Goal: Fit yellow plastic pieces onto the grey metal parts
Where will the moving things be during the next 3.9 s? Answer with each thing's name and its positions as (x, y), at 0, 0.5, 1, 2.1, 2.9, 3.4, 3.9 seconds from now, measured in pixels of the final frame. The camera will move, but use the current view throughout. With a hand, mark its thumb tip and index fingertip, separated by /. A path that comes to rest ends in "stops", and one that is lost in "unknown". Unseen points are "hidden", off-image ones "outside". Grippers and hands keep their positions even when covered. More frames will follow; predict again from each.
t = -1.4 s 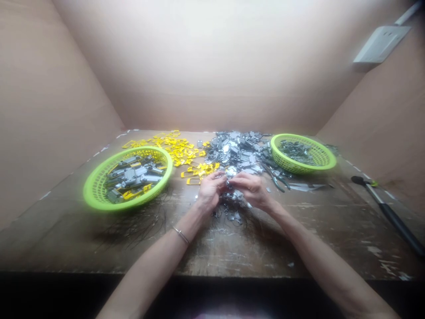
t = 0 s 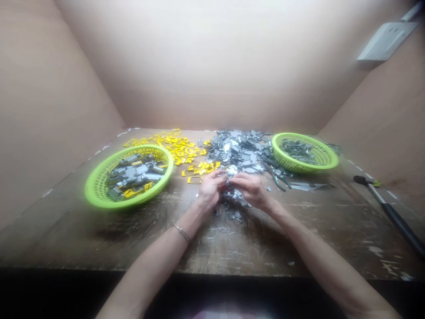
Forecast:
small grey metal part: (227, 180) (229, 181) (230, 181) (227, 184) (217, 182) (217, 184) (223, 181)
left hand: (228, 177)/(226, 172) (229, 176)/(227, 173) (230, 177)/(228, 174) (233, 188)/(233, 185) (218, 178)/(214, 172) (218, 177)/(213, 172) (229, 183)/(224, 178)
right hand: (235, 186)/(228, 185) (238, 184)/(231, 181) (237, 185)/(230, 185) (229, 191)/(232, 193) (236, 189)/(237, 189) (229, 200)/(230, 202) (229, 189)/(226, 182)

